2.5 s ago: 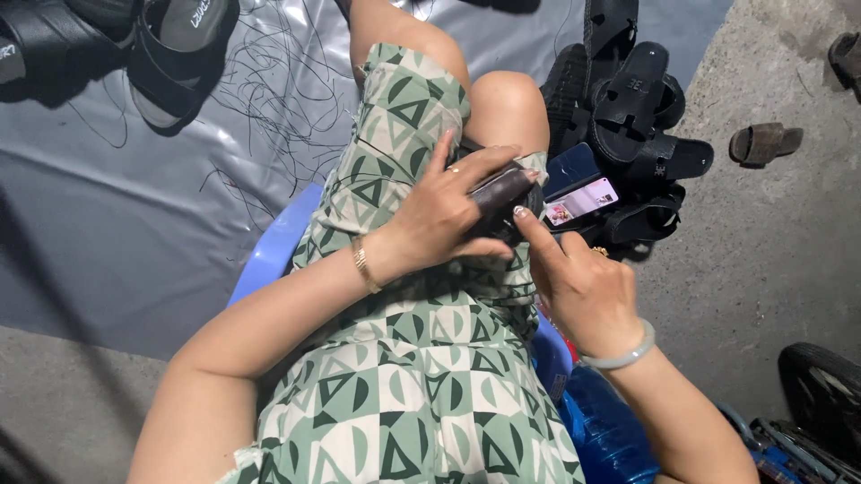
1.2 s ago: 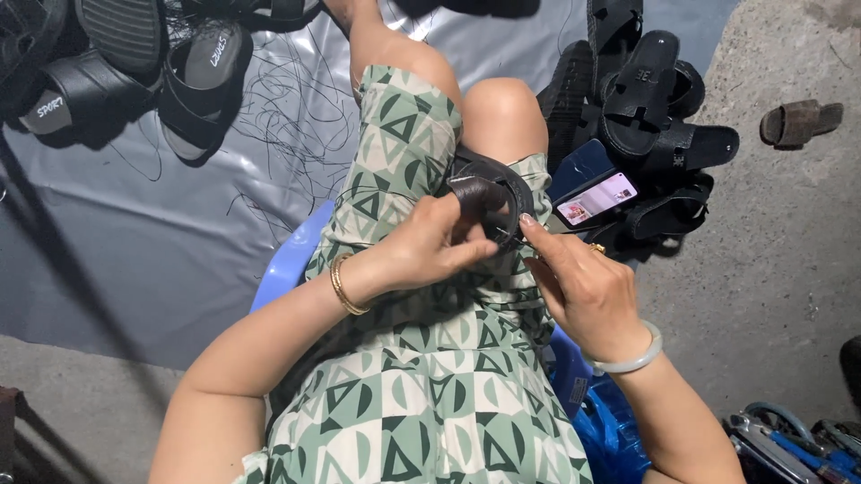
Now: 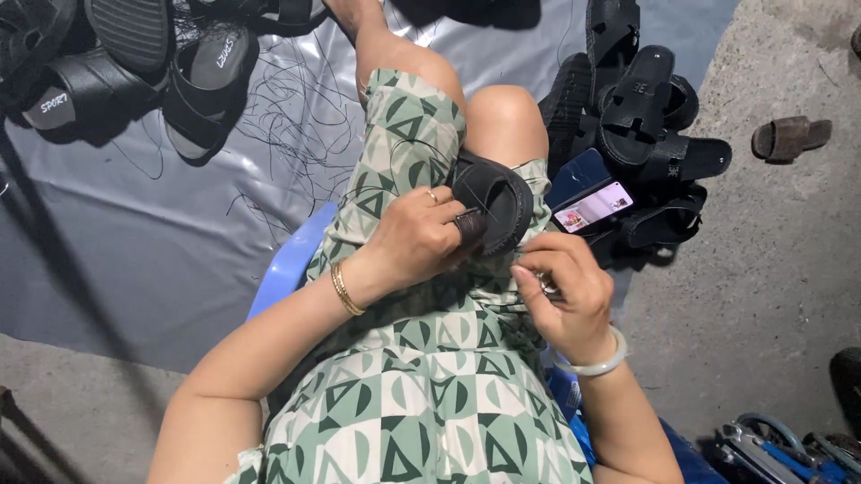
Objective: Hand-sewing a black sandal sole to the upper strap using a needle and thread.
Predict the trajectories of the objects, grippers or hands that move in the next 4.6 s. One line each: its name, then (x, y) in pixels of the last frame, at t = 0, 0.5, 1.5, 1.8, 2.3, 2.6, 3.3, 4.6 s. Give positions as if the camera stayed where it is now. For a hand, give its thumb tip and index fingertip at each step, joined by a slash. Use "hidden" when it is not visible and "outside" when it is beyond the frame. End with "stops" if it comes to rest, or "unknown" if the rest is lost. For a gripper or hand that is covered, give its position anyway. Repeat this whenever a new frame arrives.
wooden-handled sewing awl: (545, 282) (533, 292) (559, 266) (577, 248) (557, 278) (561, 269) (640, 270) (553, 283)
black sewing thread: (517, 255) (538, 257) (520, 252) (530, 238) (531, 237) (535, 236) (557, 244) (377, 148)
left hand: (480, 234)/(447, 240) (510, 277)/(492, 275) (475, 216)/(479, 218) (465, 208)/(460, 211) (446, 129)/(445, 151) (503, 258)/(500, 154) (454, 225)/(458, 186) (495, 263)/(517, 202)
right hand: (514, 268)/(519, 263) (533, 266)/(510, 251) (521, 257)/(518, 251) (542, 228)/(541, 236) (576, 224)/(581, 247) (581, 203)/(568, 228) (609, 258)/(621, 238) (553, 283)/(520, 253)

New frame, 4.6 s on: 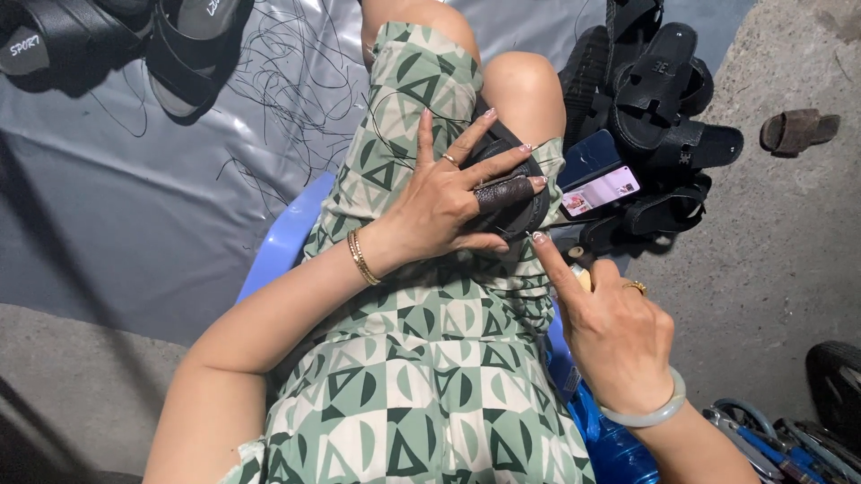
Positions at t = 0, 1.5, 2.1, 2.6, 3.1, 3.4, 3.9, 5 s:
black cross-strap sandal: (507, 181) (502, 170) (498, 159) (493, 177) (495, 171) stops
wooden-handled sewing awl: (573, 272) (545, 252) (619, 300) (610, 304) (547, 275) (544, 276) hidden (548, 289)
black sewing thread: (390, 114) (506, 230) (564, 247) (547, 252) (534, 240) (529, 242) (547, 255) (541, 244)
left hand: (511, 248)/(541, 183) (499, 235)/(506, 226) (520, 231)/(534, 209) (451, 163)/(435, 165) (477, 234)/(444, 235) (475, 233)/(442, 242) (522, 302)/(495, 297) (470, 141)/(472, 160)
right hand: (571, 272)/(540, 238) (532, 262)/(532, 221) (629, 331)/(621, 276) (609, 298)/(588, 302) (562, 251)/(555, 257) (550, 246)/(544, 246) (540, 272)/(512, 245) (610, 250)/(588, 273)

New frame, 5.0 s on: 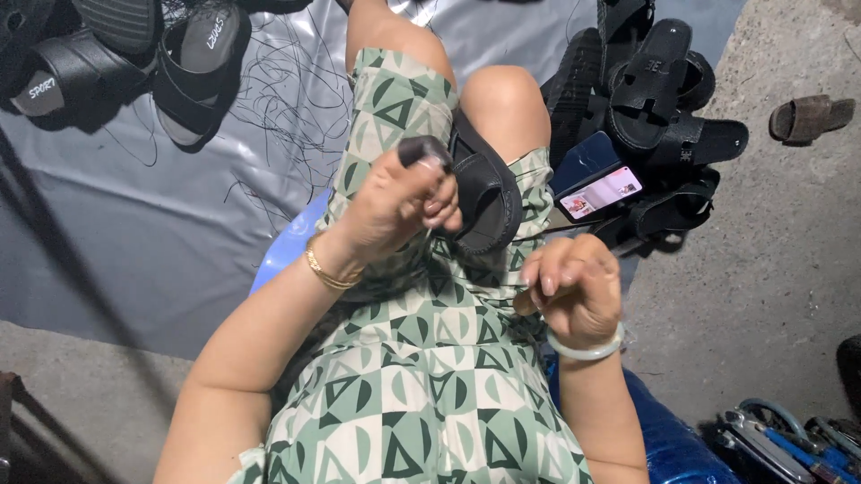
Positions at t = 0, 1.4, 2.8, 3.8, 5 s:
black cross-strap sandal: (482, 186) (480, 176) (479, 167) (483, 180) (483, 174)
wooden-handled sewing awl: (530, 298) (560, 260) (574, 262) (568, 263) (611, 228)
black sewing thread: (518, 255) hidden (534, 229) (522, 244) (561, 224)
left hand: (439, 162)/(442, 180) (500, 256)/(501, 202) (503, 244)/(525, 211) (464, 229)/(442, 225) (482, 232)/(466, 228)
right hand: (588, 258)/(569, 281) (547, 271)/(528, 221) (580, 298)/(554, 240) (541, 247)/(535, 260) (592, 200)/(592, 206)

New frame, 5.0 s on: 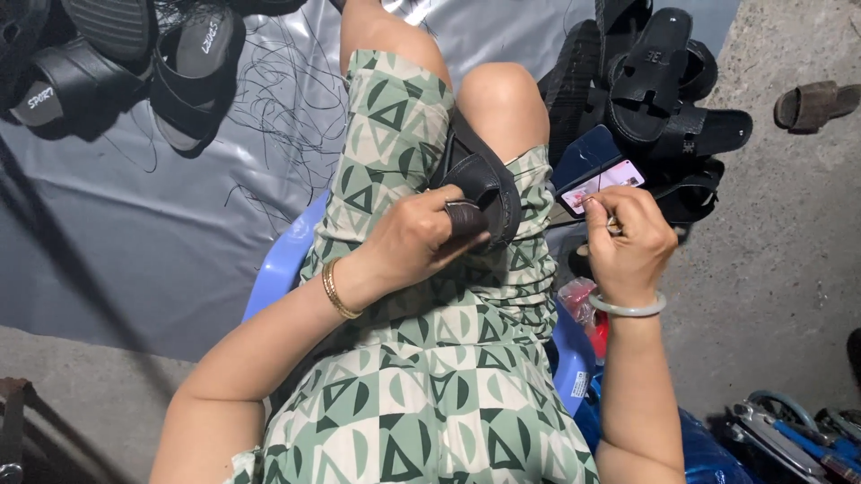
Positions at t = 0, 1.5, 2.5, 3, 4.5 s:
black cross-strap sandal: (478, 175) (473, 159) (468, 156) (470, 153) (452, 158)
wooden-handled sewing awl: (609, 226) (536, 271) (545, 279) (527, 262) (557, 293)
black sewing thread: (558, 223) hidden (364, 200) stops
left hand: (479, 233)/(462, 230) (469, 263)/(460, 251) (481, 276)/(496, 208) (487, 264)/(500, 208) (441, 202)/(431, 163)
right hand: (590, 197)/(591, 203) (510, 262)/(509, 234) (531, 284)/(508, 253) (536, 266)/(517, 232) (528, 200)/(518, 198)

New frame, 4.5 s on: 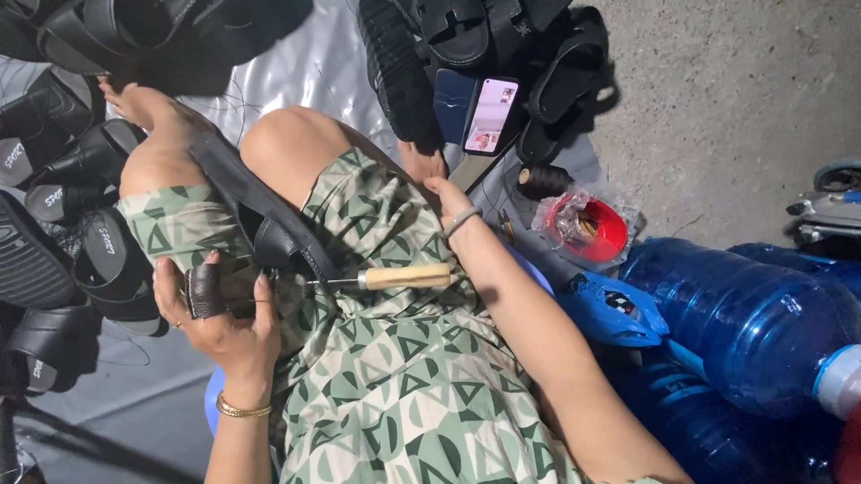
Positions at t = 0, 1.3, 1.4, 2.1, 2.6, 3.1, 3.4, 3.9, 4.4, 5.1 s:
black cross-strap sandal: (264, 215) (264, 215) (264, 215) (264, 215) (264, 215) (255, 225) (265, 221) (250, 232) (262, 220) (243, 233)
wooden-handled sewing awl: (397, 278) (397, 278) (397, 278) (397, 278) (397, 278) (360, 275) (355, 278) (359, 285) (354, 283) (406, 295)
black sewing thread: (122, 350) (122, 350) (122, 350) (122, 350) (122, 350) (122, 350) (166, 336) (253, 333) (279, 310) (298, 321)
left hand: (260, 273)/(215, 255) (250, 271)/(208, 257) (248, 270)/(207, 257) (272, 310)/(233, 299) (195, 342)/(165, 338) (288, 334)/(279, 326) (295, 327)/(282, 322) (300, 344)/(294, 341) (297, 319)/(284, 283) (299, 308)/(284, 286)
right hand: (423, 178)/(418, 181) (469, 183)/(468, 185) (466, 184)/(464, 185) (426, 153)/(423, 145) (383, 221)/(368, 216) (345, 296)/(316, 274) (338, 303)/(311, 278) (346, 302)/(310, 277) (355, 299)/(320, 281) (445, 293)/(359, 295)

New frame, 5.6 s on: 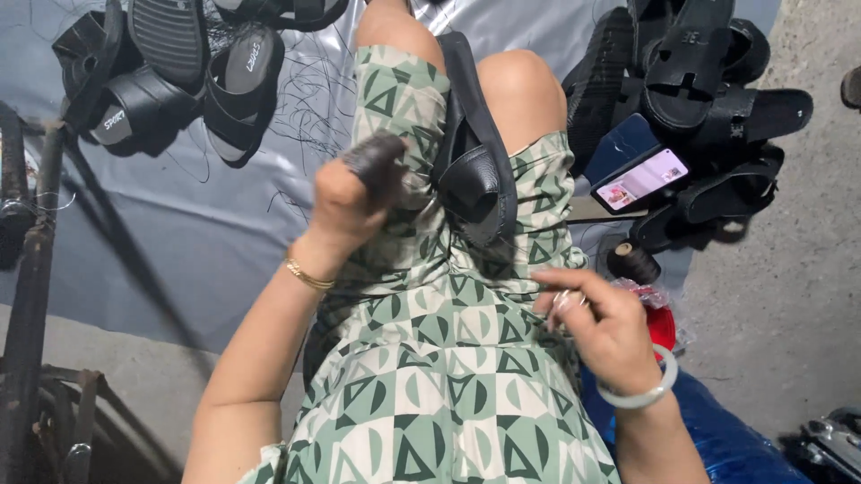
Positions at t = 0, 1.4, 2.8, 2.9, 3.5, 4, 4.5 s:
wooden-handled sewing awl: (565, 304) (545, 269) (562, 262) (551, 263) (608, 217) (537, 228) (576, 263)
black sewing thread: (511, 258) (490, 256) (494, 236) (480, 242) (526, 225) hidden hidden
left hand: (408, 181)/(404, 169) (455, 257)/(435, 267) (430, 171)/(434, 182) (445, 163)/(447, 186) (427, 198)/(413, 193) outside (479, 299)/(469, 236)
right hand: (555, 296)/(536, 271) (522, 268)/(509, 258) (518, 245)/(519, 259) (506, 246)/(512, 268) (573, 185)/(566, 198) (500, 223)/(512, 175) (559, 274)/(542, 232)

